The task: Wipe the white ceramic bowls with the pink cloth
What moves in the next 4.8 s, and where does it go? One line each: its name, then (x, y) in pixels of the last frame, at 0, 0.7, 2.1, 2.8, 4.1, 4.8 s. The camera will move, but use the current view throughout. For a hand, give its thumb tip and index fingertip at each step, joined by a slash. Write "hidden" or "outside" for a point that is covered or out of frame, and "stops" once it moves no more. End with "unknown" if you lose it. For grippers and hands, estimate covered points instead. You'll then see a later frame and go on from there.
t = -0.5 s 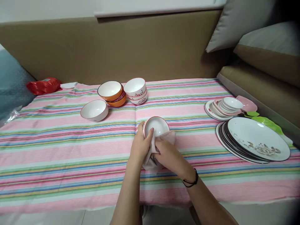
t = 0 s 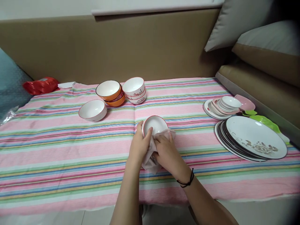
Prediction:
right hand: (155, 151)/(151, 142) (156, 150)/(150, 145) (155, 152)/(149, 140) (154, 150)/(149, 148) (158, 144)/(154, 147) (163, 144)/(156, 140)

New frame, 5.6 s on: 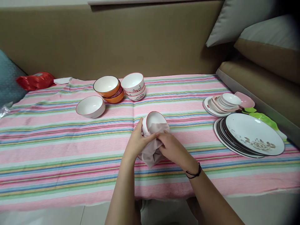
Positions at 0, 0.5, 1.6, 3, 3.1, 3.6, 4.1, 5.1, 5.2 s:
left hand: (158, 133)/(147, 116) (147, 123)/(144, 116) (149, 123)/(151, 129) (151, 126)/(146, 124) (151, 125)/(147, 121) (150, 123)/(147, 120) (148, 122)/(144, 125) stops
right hand: (161, 144)/(152, 140) (153, 144)/(152, 148) (157, 144)/(154, 134) (160, 143)/(154, 136) (160, 143)/(154, 137) (160, 143)/(153, 138) (156, 146)/(150, 139) (154, 145)/(145, 141) (154, 146)/(146, 141)

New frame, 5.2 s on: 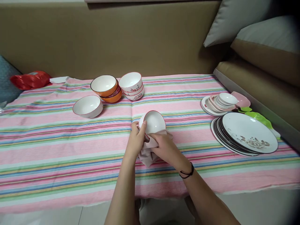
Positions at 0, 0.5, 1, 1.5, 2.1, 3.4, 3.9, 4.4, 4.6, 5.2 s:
white ceramic bowl with red rim: (153, 124) (153, 124) (153, 124) (153, 124) (153, 126) (153, 141) (160, 137) (157, 135) stops
pink cloth: (150, 148) (150, 149) (150, 148) (150, 149) (151, 148) (151, 155) (151, 159) (151, 165) (149, 167) (152, 166)
left hand: (146, 121)/(143, 124) (145, 121)/(143, 124) (145, 121)/(143, 123) (145, 121)/(144, 123) (146, 123)/(146, 122) (145, 137)/(146, 142) (151, 139)/(150, 131) unknown
right hand: (153, 146)/(144, 141) (153, 143)/(147, 142) (154, 145)/(147, 142) (156, 147)/(150, 142) (154, 149)/(148, 135) (151, 160)/(150, 159) (159, 158)/(155, 157) (160, 152)/(155, 154) (154, 156)/(144, 148) (159, 153)/(153, 149)

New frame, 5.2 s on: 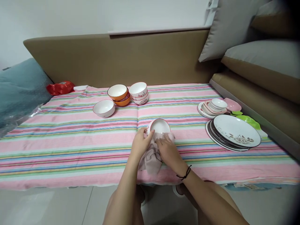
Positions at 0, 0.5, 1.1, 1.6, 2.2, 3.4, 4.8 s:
left hand: (153, 130)/(150, 132) (156, 129)/(150, 127) (155, 128)/(150, 128) (148, 126)/(146, 129) (152, 127)/(147, 123) (149, 123)/(149, 121) (148, 122)/(147, 122)
right hand: (160, 146)/(155, 143) (157, 143)/(158, 138) (157, 146)/(156, 140) (152, 146)/(152, 144) (153, 145)/(150, 137) (157, 145)/(151, 137) (155, 147)/(146, 140)

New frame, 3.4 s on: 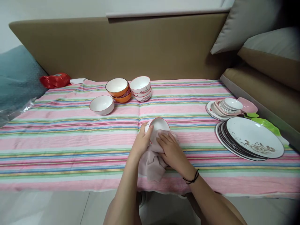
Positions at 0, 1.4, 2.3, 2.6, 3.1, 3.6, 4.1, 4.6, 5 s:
right hand: (160, 148)/(154, 140) (158, 151)/(148, 143) (160, 147)/(155, 144) (162, 148)/(155, 147) (163, 149)/(156, 144) (164, 148)/(156, 140) (162, 148)/(153, 142) (161, 148)/(152, 144) (162, 149)/(152, 146)

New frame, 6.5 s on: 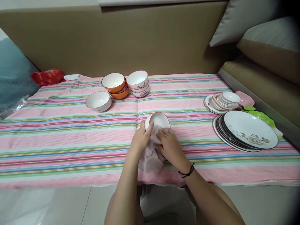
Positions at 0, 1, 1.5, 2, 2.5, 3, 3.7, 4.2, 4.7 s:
right hand: (160, 142)/(155, 139) (159, 145)/(154, 144) (158, 145)/(151, 144) (161, 143)/(153, 139) (162, 144)/(152, 138) (161, 143)/(154, 139) (159, 143)/(152, 137) (158, 143)/(153, 142) (160, 145)/(151, 142)

